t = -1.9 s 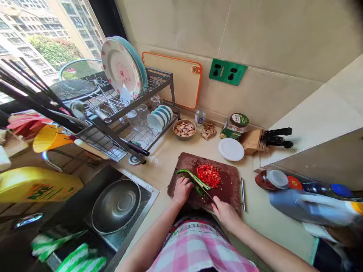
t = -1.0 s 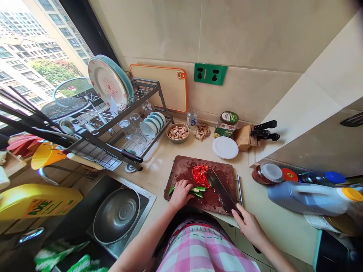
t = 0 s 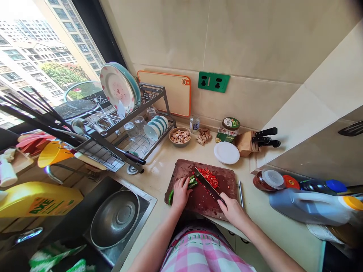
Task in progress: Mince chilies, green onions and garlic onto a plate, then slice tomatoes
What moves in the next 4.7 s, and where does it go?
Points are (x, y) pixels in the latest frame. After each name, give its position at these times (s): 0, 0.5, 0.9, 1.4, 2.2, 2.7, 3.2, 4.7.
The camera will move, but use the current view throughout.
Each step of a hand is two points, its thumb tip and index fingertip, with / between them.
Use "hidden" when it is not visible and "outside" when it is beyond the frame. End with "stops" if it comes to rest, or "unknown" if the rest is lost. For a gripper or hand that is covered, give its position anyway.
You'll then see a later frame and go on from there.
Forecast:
cleaver with black handle: (208, 186) (195, 181) (197, 180) (194, 173) (195, 174) (198, 176) (196, 173) (192, 174)
bunch of green chilies: (186, 187) (185, 186) (189, 183) (193, 181) (195, 181) (197, 182) (197, 182) (194, 182)
left hand: (190, 188)/(190, 179) (190, 186)/(192, 186) (192, 185)/(193, 185) (194, 185)/(195, 184) (190, 188)/(192, 186) (193, 186)/(195, 186) (194, 186)/(196, 186) (191, 186)/(192, 186)
right hand: (220, 200)/(219, 202) (206, 192)/(206, 191) (206, 190)/(207, 190) (204, 187)/(206, 186) (204, 188)/(205, 189) (206, 187)/(207, 188) (204, 188)/(206, 189) (200, 188)/(201, 189)

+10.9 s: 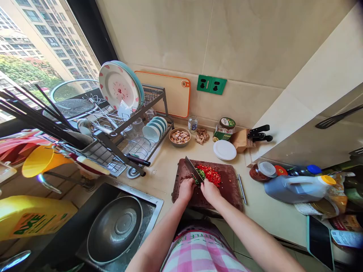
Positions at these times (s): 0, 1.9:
left hand: (195, 185)/(195, 183) outside
right hand: (203, 181)/(204, 182) (138, 235)/(135, 227)

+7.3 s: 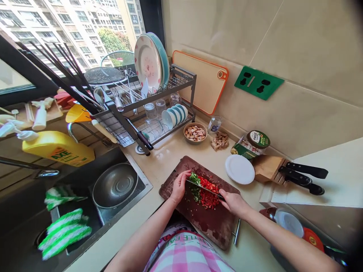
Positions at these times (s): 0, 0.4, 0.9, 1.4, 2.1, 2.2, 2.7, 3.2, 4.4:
cleaver with black handle: (204, 189) (204, 179) (203, 185) (204, 195) (203, 194) (201, 186) (206, 197) (235, 207) (210, 192)
pile of chopped red chilies: (209, 193) (209, 193) (209, 193) (209, 193) (209, 193) (209, 193) (209, 193) (209, 193) (206, 204)
left hand: (185, 174)/(190, 175) (183, 167)/(189, 165) (182, 169)/(188, 167) (183, 179)/(189, 177) (182, 179)/(187, 175) (180, 175)/(186, 171) (184, 177)/(190, 171) (178, 181)/(180, 177) (169, 179)/(171, 176)
right hand: (222, 201)/(219, 195) (221, 194)/(221, 190) (219, 200)/(219, 196) (219, 211)/(220, 208) (219, 205)/(222, 201) (218, 201)/(221, 197) (222, 211)/(224, 209) (234, 230)/(231, 234) (214, 213)/(215, 215)

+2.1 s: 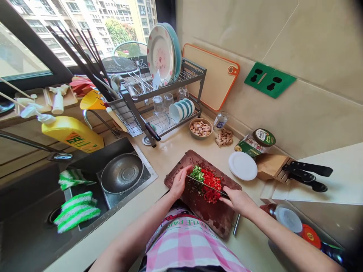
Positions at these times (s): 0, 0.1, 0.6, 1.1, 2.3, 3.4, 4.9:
cleaver with black handle: (206, 185) (205, 177) (209, 188) (236, 199) (213, 183) (211, 177) (217, 176)
pile of chopped red chilies: (212, 185) (212, 185) (212, 185) (212, 185) (209, 193) (215, 184) (215, 184)
left hand: (187, 169)/(192, 166) (185, 165)/(191, 162) (190, 167)/(195, 163) (183, 171)/(185, 167) (175, 169)/(176, 167) (199, 156)/(203, 156) (208, 154)/(212, 155)
right hand: (221, 195)/(224, 193) (221, 192)/(224, 189) (224, 201)/(225, 200) (235, 219)/(231, 223) (217, 202)/(216, 205) (223, 191)/(225, 190) (227, 189)/(229, 191)

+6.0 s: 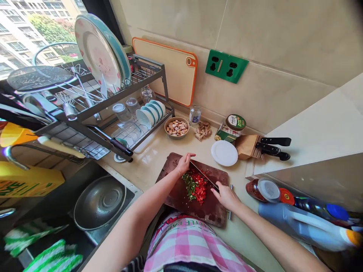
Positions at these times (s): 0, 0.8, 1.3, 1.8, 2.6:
cleaver with black handle: (204, 175) (198, 193) (199, 192) (197, 182) (197, 189)
left hand: (190, 155)/(195, 157) (177, 187)/(180, 178) (177, 188)/(180, 179) (176, 181)/(179, 173) (174, 184)/(178, 176)
right hand: (213, 191)/(215, 191) (215, 199)/(217, 196) (219, 196)/(219, 193) (215, 185)/(214, 182) (219, 189)/(217, 187)

